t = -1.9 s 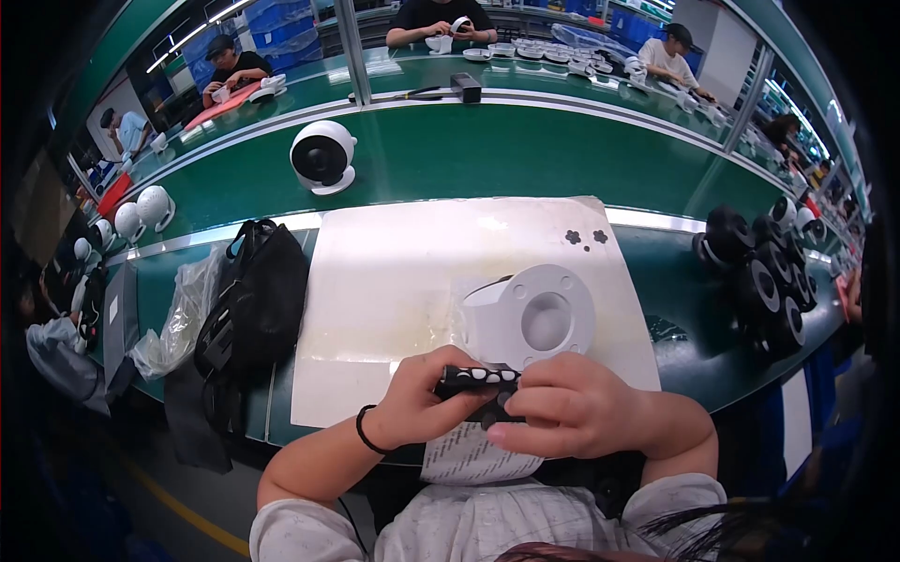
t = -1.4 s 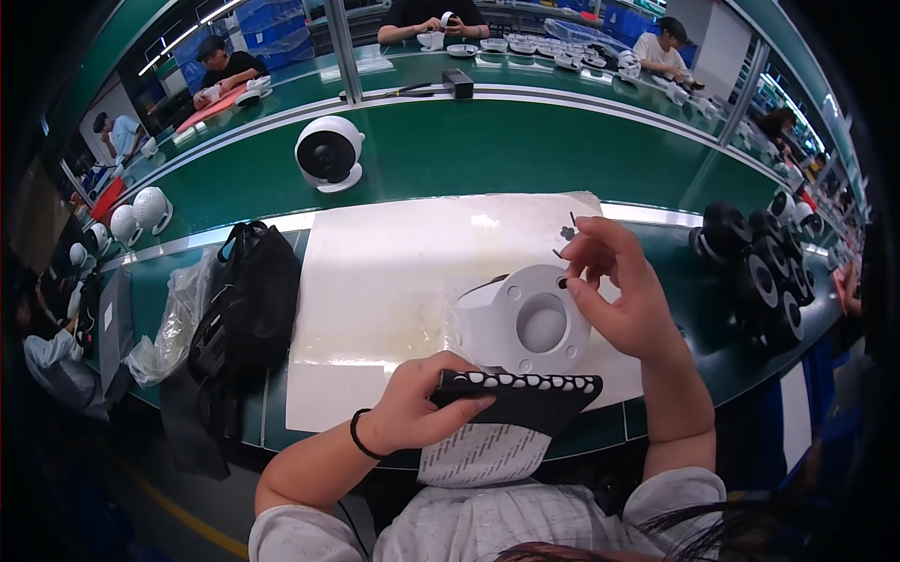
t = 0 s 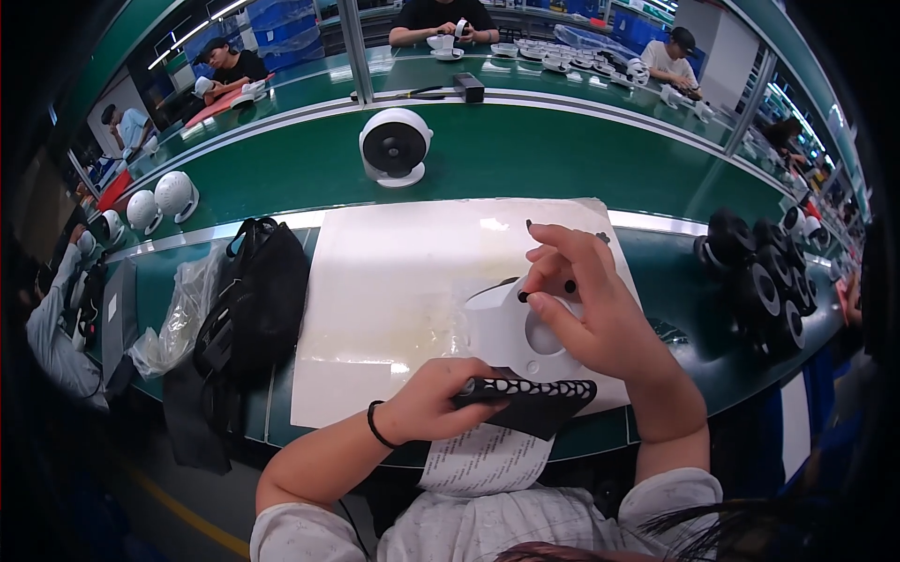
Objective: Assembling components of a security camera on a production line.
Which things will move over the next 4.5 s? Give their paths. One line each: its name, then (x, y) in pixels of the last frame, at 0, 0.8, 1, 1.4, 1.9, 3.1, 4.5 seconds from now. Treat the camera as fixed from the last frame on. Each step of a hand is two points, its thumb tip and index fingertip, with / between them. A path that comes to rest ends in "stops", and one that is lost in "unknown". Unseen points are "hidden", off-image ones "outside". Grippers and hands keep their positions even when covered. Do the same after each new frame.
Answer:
white round security camera: (517, 323) (517, 323) (517, 323) (517, 323) (517, 323) (533, 326) (475, 149)
left hand: (497, 407)/(499, 382) (497, 405)/(500, 380) (497, 405)/(499, 380) (502, 407)/(492, 394) (502, 410)/(490, 404) (490, 405)/(491, 387) (500, 395)/(477, 384)
right hand: (545, 302)/(531, 234) (547, 377)/(546, 370) (548, 379)/(543, 368) (541, 413)/(541, 365) (540, 417)/(545, 382) (590, 385)/(579, 355) (499, 197)/(499, 188)

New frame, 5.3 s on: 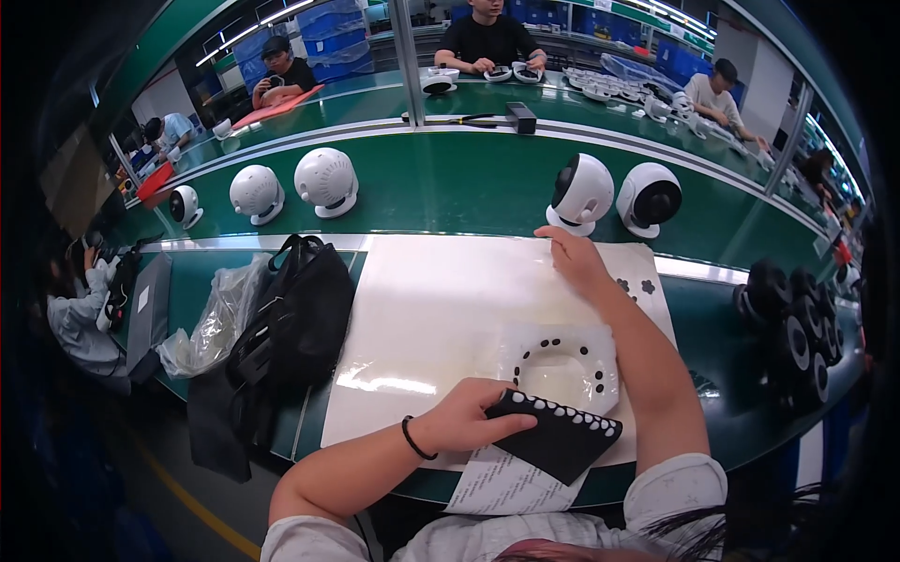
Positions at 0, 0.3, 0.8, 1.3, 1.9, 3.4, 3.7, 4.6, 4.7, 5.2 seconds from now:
black adhesive pad sheet with white backing: (541, 443) (535, 428) (514, 402) (515, 396) (512, 398) (506, 425) (519, 477) (535, 456) stops
white round security camera: (326, 181) (326, 181) (326, 181) (326, 181) (326, 181) (464, 200) (560, 303) (582, 371) stops
left hand: (529, 424)/(524, 413) (518, 405)/(513, 392) (493, 357)/(490, 348) (493, 352)/(491, 343) (490, 355)/(487, 346) (497, 400)/(504, 370) (505, 459)/(511, 445) (510, 443)/(507, 405) (504, 447)/(501, 421) (501, 442)/(488, 444)
right hand: (556, 245)/(541, 235) (555, 242)/(539, 235) (556, 239)/(541, 223) (558, 236)/(545, 213) (547, 250)/(532, 208) (472, 237)/(477, 224) (624, 256)/(609, 263) (583, 438)/(608, 420) (584, 442)/(608, 422) (606, 434)/(634, 414)

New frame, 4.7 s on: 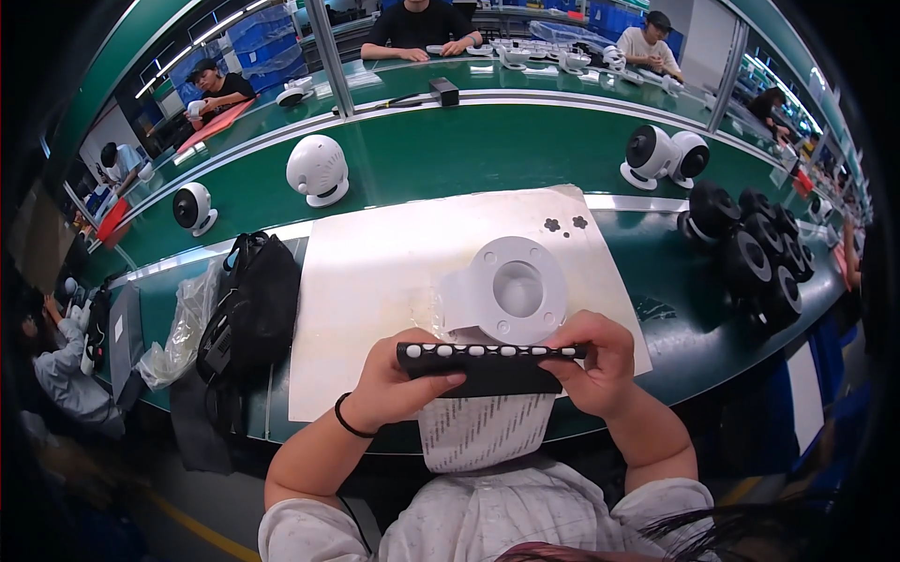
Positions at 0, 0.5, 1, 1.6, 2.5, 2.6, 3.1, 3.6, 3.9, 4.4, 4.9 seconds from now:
black adhesive pad sheet with white backing: (488, 386) (486, 386) (485, 388) (491, 389) (496, 387) (499, 388) stops
left hand: (456, 381)/(447, 355) (455, 379)/(441, 382) (465, 381)/(449, 383) (470, 378)/(447, 384) (480, 379)/(463, 381) (482, 388)/(476, 383) (474, 395)/(482, 375) stops
right hand: (536, 365)/(552, 337) (556, 353)/(574, 321) (541, 369)/(569, 366) (552, 357)/(586, 335) (555, 346)/(563, 342) (570, 288)/(576, 279) (560, 268)/(552, 260) (570, 277)/(562, 244) (549, 265)/(539, 224) (535, 277)/(511, 253) (555, 252)/(540, 219)

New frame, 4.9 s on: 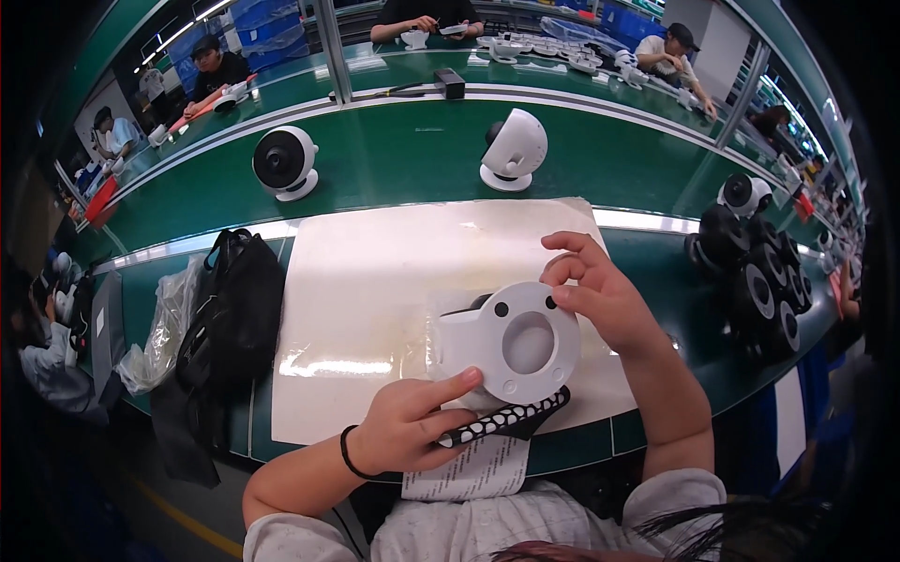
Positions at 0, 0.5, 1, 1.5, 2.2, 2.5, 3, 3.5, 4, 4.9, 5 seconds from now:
white round security camera: (509, 341) (511, 344) (492, 343) (499, 344) (509, 344) (509, 340) (512, 332) (524, 144) (658, 191) stops
white round security camera: (513, 149) (513, 149) (513, 149) (513, 149) (513, 149) (513, 149) (513, 149) (513, 149) (641, 161) (491, 345) (490, 343)
left hand: (461, 435)/(467, 419) (458, 433)/(465, 419) (460, 422)/(460, 407) (466, 422)/(445, 418) (465, 420)/(456, 407) (462, 417)/(447, 409) (463, 414)/(459, 402) (467, 408)/(455, 392) (461, 413)/(451, 390) (457, 433)/(446, 425) (453, 428)/(439, 422)
right hand: (558, 292)/(545, 247) (593, 286)/(621, 215) (529, 392)/(510, 344) (529, 417)/(513, 385) (567, 370)/(585, 312) (568, 373)/(572, 330) (570, 319)/(565, 276) (536, 174)/(536, 166) (606, 189)/(623, 184) (519, 292)/(518, 288) (525, 296)/(529, 279)

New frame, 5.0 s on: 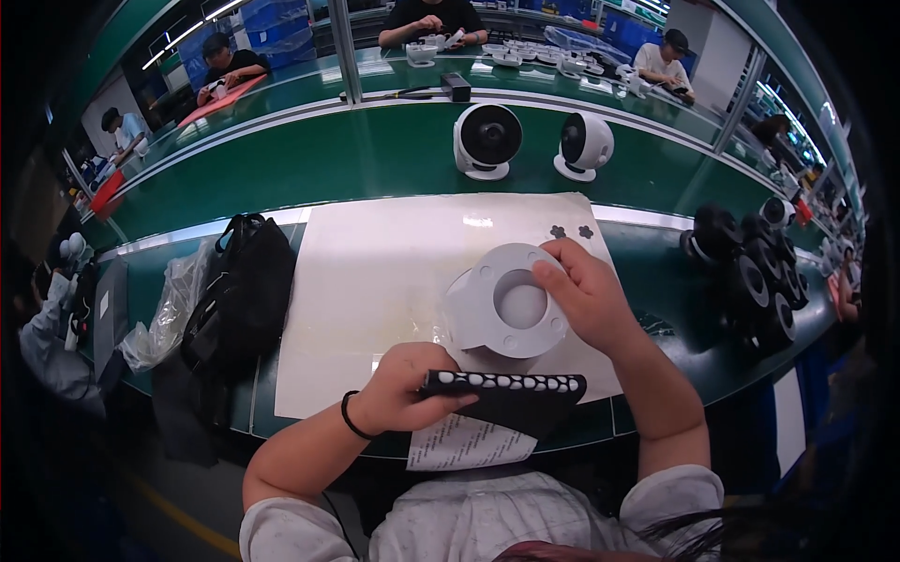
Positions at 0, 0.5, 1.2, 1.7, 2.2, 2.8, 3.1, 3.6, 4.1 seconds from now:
black adhesive pad sheet with white backing: (492, 407) (479, 376) (475, 373) (477, 377) (471, 387) (483, 394) (482, 396) (488, 404) (488, 405)
left hand: (467, 399)/(454, 392) (462, 374)/(447, 344) (439, 357)/(429, 350) (443, 364)/(434, 358) (450, 371)/(438, 370) (467, 386)/(459, 372) (461, 398)/(456, 385) (458, 405)/(459, 391) (459, 405)/(461, 393)
right hand: (538, 268)/(540, 255) (529, 368)/(519, 334) (559, 342)/(553, 307) (552, 358)/(550, 339) (527, 370)/(517, 349) (555, 266)/(558, 191) (554, 263)/(562, 179) (556, 290)/(555, 198) (561, 273)/(565, 189)

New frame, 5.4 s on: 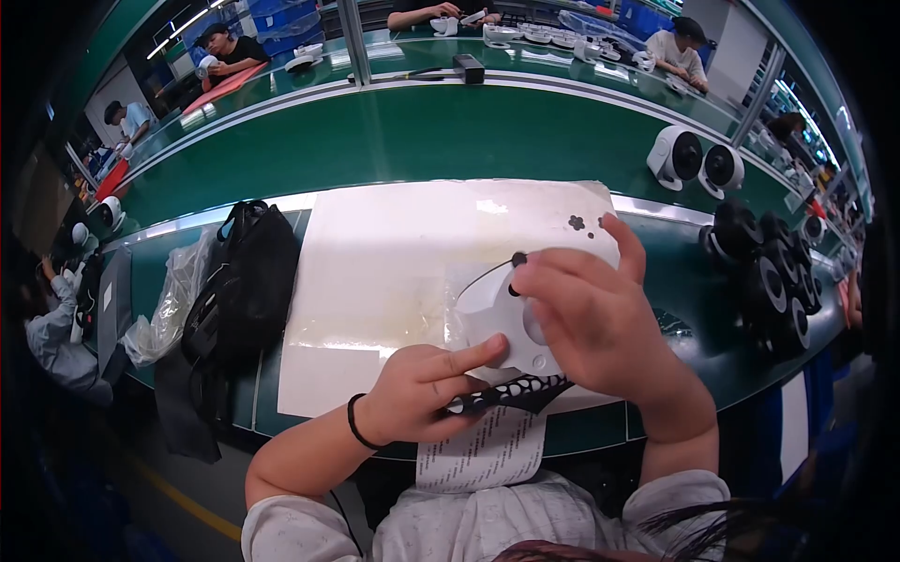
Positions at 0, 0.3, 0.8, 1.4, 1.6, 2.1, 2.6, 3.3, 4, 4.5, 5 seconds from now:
black adhesive pad sheet with white backing: (495, 407) (496, 408) (495, 406) (493, 404) (496, 405) (498, 403) (501, 402) (502, 401) (512, 397) (498, 404) (416, 318)
white round security camera: (506, 312) (521, 314) (521, 312) (524, 309) (526, 309) (532, 312) (531, 310) (531, 311) (594, 137) (617, 154) (617, 154)
left hand: (474, 405)/(474, 394) (474, 403)/(472, 394) (474, 400)/(479, 388) (474, 399)/(476, 387) (472, 400)/(475, 391) (476, 398)/(464, 389) (478, 395)/(462, 388) (480, 398)/(469, 387) (497, 387)/(490, 368) (489, 375)/(484, 354) (340, 247)/(357, 230)
right hand: (544, 313)/(524, 276) (562, 336)/(561, 329) (551, 367)/(551, 359) (557, 383)/(556, 365) (546, 389)/(546, 371) (564, 380)/(570, 372) (583, 347)/(585, 334) (579, 328)/(564, 303) (573, 175)/(583, 175) (634, 381)/(631, 364) (633, 500)/(636, 482)

